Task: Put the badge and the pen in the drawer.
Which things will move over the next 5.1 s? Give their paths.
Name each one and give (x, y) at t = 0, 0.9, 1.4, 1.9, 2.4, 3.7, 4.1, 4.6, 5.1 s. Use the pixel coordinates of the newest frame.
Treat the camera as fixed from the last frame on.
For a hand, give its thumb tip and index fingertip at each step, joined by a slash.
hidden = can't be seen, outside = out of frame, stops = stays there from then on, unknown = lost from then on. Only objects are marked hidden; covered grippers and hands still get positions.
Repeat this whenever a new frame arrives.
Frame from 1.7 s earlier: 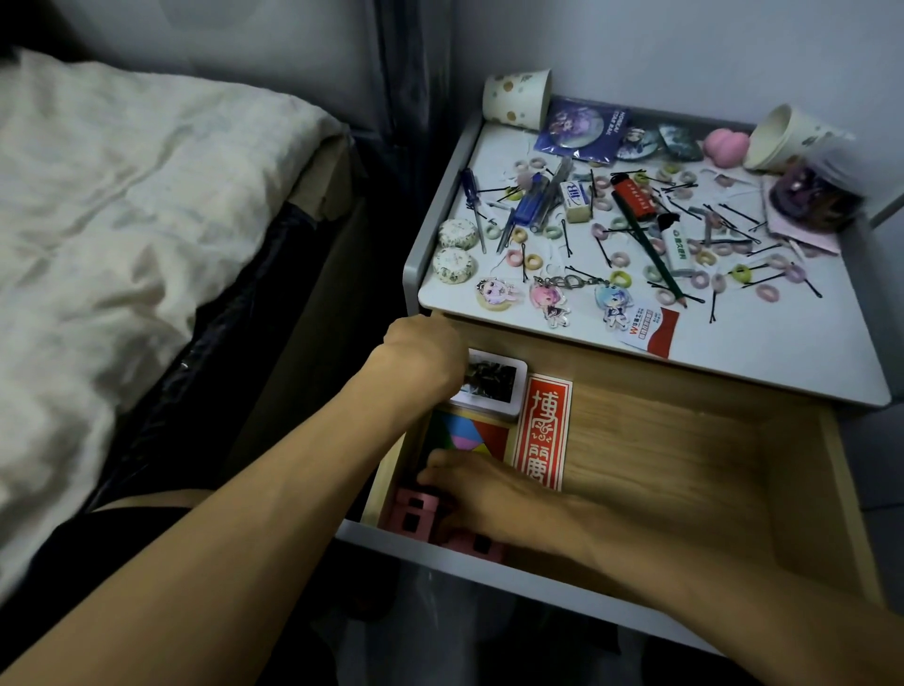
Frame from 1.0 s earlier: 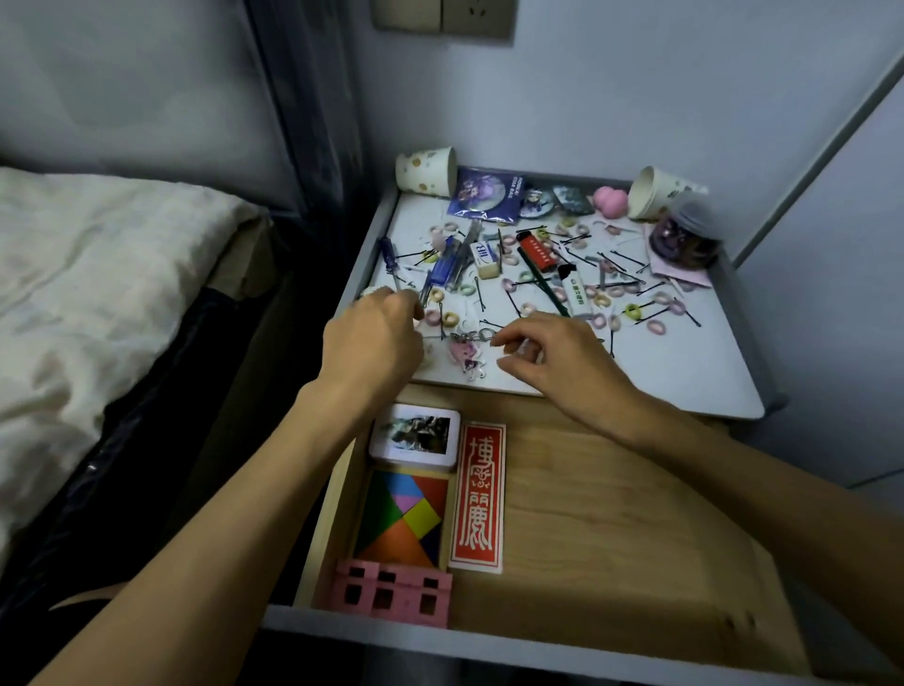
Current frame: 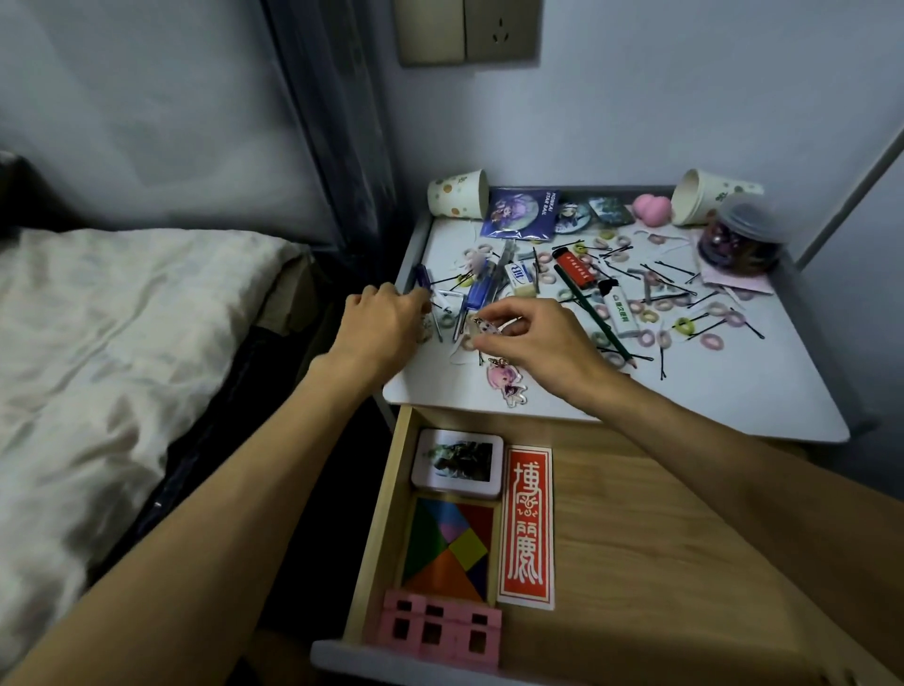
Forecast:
pink cartoon character badge: (487, 327) (480, 420) (421, 592) (400, 618) hidden hidden hidden (464, 530) (467, 547)
white and green round badge: (422, 328) (432, 338) (415, 410) (417, 417) (419, 425) stops
left hand: (416, 317)/(420, 290) (427, 344)/(438, 313) (413, 421)/(425, 397) (418, 431)/(429, 405) (418, 441)/(432, 412) stops
right hand: (470, 338)/(476, 316) (470, 447)/(463, 405) (408, 583)/(405, 570) (390, 612)/(391, 591) (392, 615)/(385, 559) (429, 566)/(429, 557) (410, 604)/(396, 569) (451, 553)/(442, 522) (453, 549)/(450, 505)

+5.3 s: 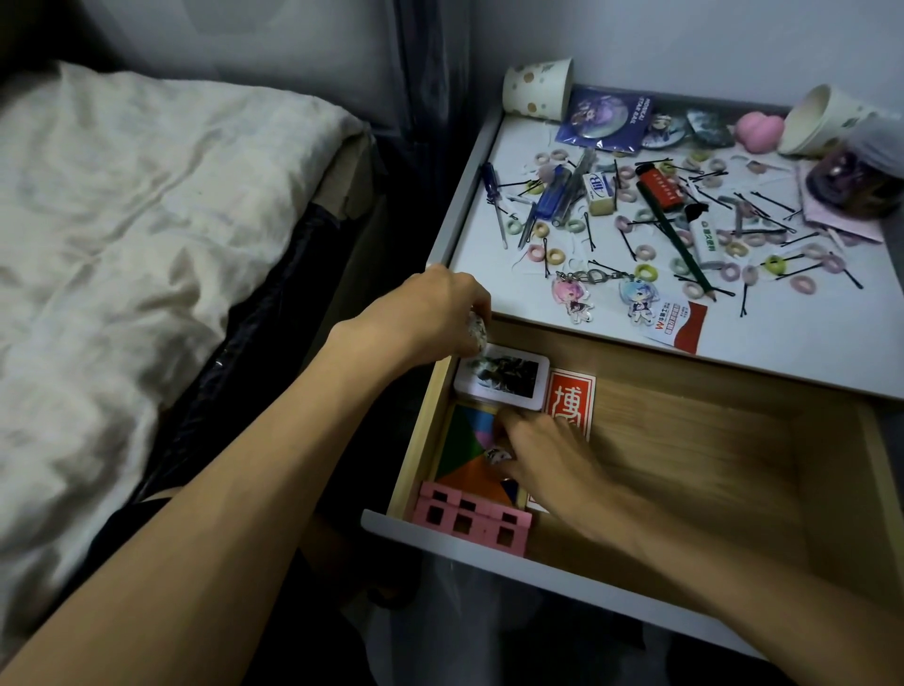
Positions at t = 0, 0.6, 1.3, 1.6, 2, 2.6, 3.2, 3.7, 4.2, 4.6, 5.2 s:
pink cartoon character badge: (497, 457) (441, 501) stops
white and green round badge: (477, 330) (479, 330) (492, 336) (518, 372) (496, 499) (489, 518) stops
green pencil: (677, 240) (677, 240) (677, 240) (677, 240) (677, 240) (677, 240) (677, 240) (677, 240) (677, 240) (674, 222) (712, 155)
black pen with clear cap: (575, 185) (575, 185) (575, 185) (575, 185) (575, 185) (575, 185) (575, 185) (575, 185) (575, 185) (580, 178) (594, 164)
left hand: (474, 346)/(487, 317) (476, 343)/(487, 315) (494, 352)/(506, 302) (524, 389)/(532, 324) (457, 361)/(452, 350) (451, 365)/(454, 347) (447, 359)/(450, 348) (454, 352)/(456, 346) (554, 245)/(560, 239) (554, 195)/(557, 190) (581, 194)/(576, 172)
right hand: (490, 455)/(484, 429) (438, 493)/(439, 477) (523, 346)/(510, 355) (511, 355)/(504, 357) (486, 507)/(480, 471) (479, 525)/(463, 485) (478, 516)/(462, 487) (476, 519)/(462, 485) (650, 287)/(637, 284) (686, 221)/(696, 215) (714, 172)/(721, 175)

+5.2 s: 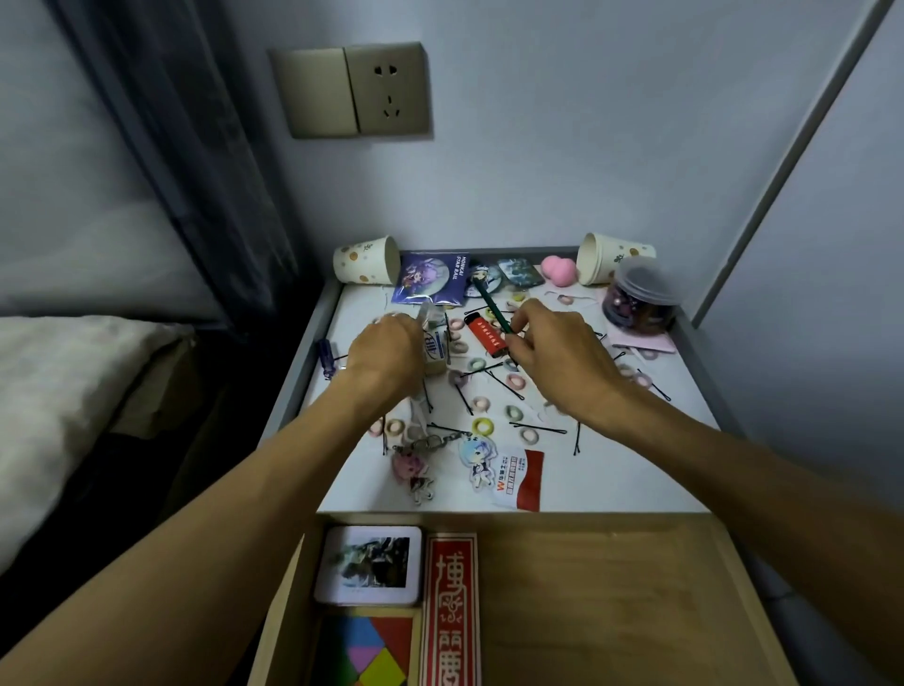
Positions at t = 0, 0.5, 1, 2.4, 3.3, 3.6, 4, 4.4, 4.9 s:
green pencil: (500, 317) (394, 370) (197, 413) (403, 546) (387, 561) (459, 668) (434, 637) (424, 646) (418, 658)
black pen with clear cap: (422, 322) (335, 393) (188, 375) (426, 444) (338, 408) (226, 403) (236, 404) (259, 406) (357, 435)
blue-handled screwdriver: (328, 364) (328, 364) (328, 364) (488, 515) (406, 446) (343, 428) (355, 429) (369, 434) (435, 495)
left hand: (409, 358)/(402, 337) (339, 395)/(355, 407) (209, 365)/(219, 388) (457, 451)/(464, 478) (357, 415)/(358, 437) (278, 410)/(271, 435) (287, 414)/(285, 434) (303, 412)/(310, 437) (391, 454)/(405, 483)
right hand: (507, 331)/(516, 330) (404, 379)/(403, 383) (218, 413)/(241, 433) (446, 502)/(444, 514) (407, 621)/(399, 597) outside (437, 651)/(441, 635) (424, 631)/(430, 629) (461, 529)/(453, 525)

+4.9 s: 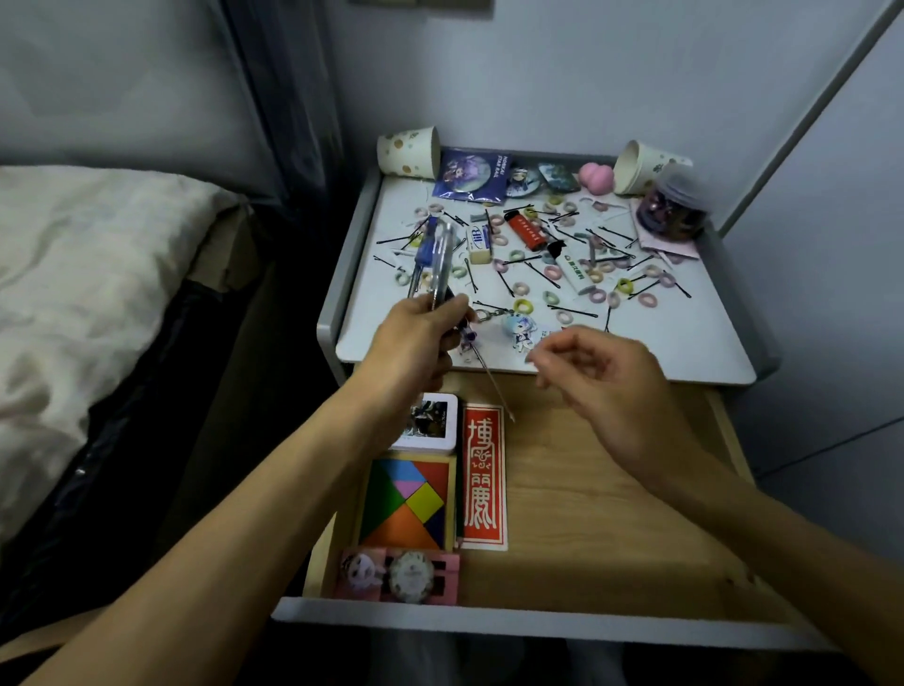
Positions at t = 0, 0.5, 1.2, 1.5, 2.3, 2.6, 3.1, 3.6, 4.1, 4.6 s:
black pen with clear cap: (441, 280) (545, 329) (527, 426) (497, 401) (471, 474) (470, 475) stops
blue-handled screwdriver: (480, 361) (520, 344) (495, 321) (457, 313) (384, 296) (391, 297) (462, 321) (500, 409) (475, 441) (475, 438)
left hand: (468, 300)/(478, 325) (547, 363)/(523, 346) (540, 332)/(536, 348) (503, 317)/(501, 332) (365, 246)/(386, 256) (388, 250)/(404, 266) (474, 289)/(461, 297) (513, 384)/(492, 392) (393, 400)/(378, 388) (398, 395)/(382, 383)
right hand: (532, 355)/(523, 355) (549, 318)/(544, 309) (519, 367)/(508, 375) (495, 416)/(495, 412) (464, 464)/(471, 465) (456, 453)/(466, 463) (509, 394)/(503, 397) (501, 412)/(499, 399) (477, 443)/(483, 439) (471, 430)/(474, 425)

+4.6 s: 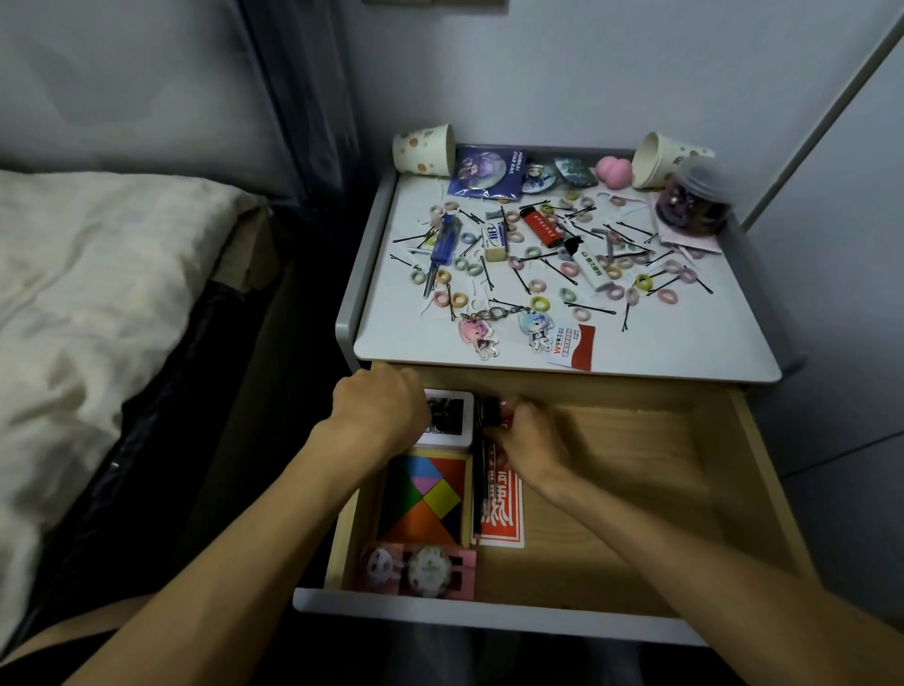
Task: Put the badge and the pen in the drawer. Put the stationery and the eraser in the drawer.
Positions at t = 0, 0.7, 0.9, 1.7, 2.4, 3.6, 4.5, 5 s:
blue lighter: (446, 240) (446, 240) (446, 240) (455, 223) (454, 192) (498, 305) (562, 353) (629, 336)
red lighter: (540, 226) (540, 226) (540, 226) (540, 226) (539, 191) (530, 328) (578, 398) (533, 399)
white lighter: (588, 263) (588, 263) (588, 263) (581, 227) hidden (610, 340) hidden hidden
left hand: (414, 392)/(398, 381) (425, 352)/(411, 352) (447, 313)/(441, 319) (446, 230)/(436, 214) (473, 189)/(464, 207) (533, 298)/(547, 322) (602, 352)/(609, 370) (553, 360)/(542, 385)
right hand: (487, 427)/(490, 423) (497, 420)/(499, 408) (512, 412)/(508, 413) (580, 237)/(587, 236) (546, 201)/(557, 208) (611, 297)/(577, 304) (579, 328)/(570, 332) (643, 293)/(612, 298)

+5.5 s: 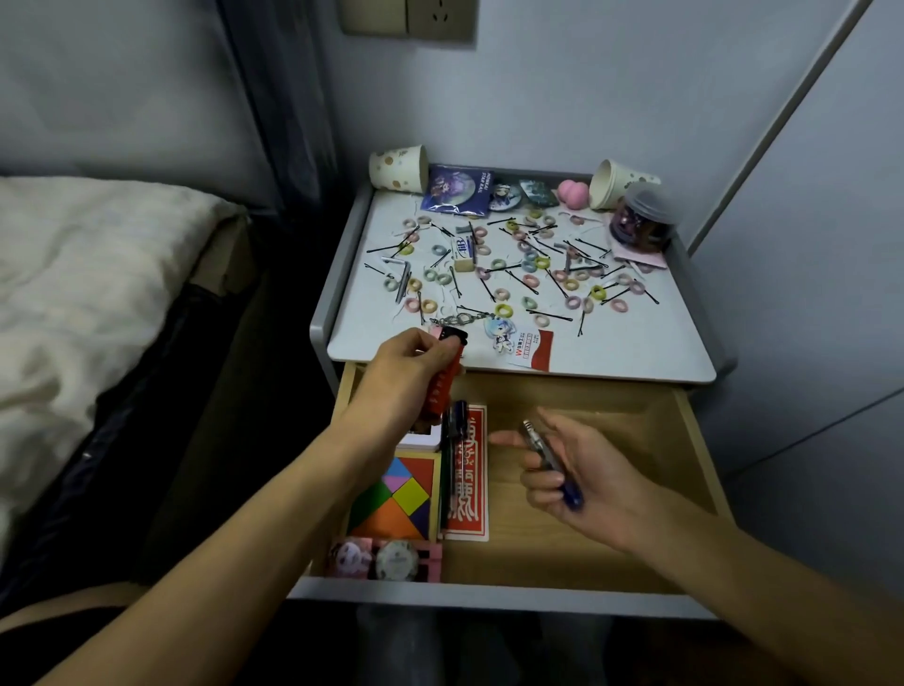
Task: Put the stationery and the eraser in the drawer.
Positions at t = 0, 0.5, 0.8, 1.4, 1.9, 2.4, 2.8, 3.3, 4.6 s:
blue lighter: (554, 465) (504, 448) (487, 440) (475, 433) (472, 432) (479, 441) stops
red lighter: (442, 373) (428, 358) (412, 350) (416, 347) (424, 358) (494, 390) (491, 383) (492, 404) (492, 432)
white lighter: hidden hidden hidden hidden hidden hidden (484, 348) (465, 337) (439, 350)
left hand: (455, 333)/(451, 359) (438, 323)/(435, 347) (419, 315)/(421, 335) (419, 312)/(421, 337) (439, 322)/(439, 348) (506, 357)/(514, 384) (508, 357)/(501, 381) (488, 345)/(499, 351) (446, 335)/(441, 341)
right hand: (532, 413)/(491, 442) (482, 438)/(484, 438) (472, 432)/(479, 434) (471, 434)/(480, 420) (477, 420)/(473, 424) (517, 370)/(509, 362) (521, 370)/(514, 366) (496, 406)/(493, 407) (491, 428)/(504, 429)

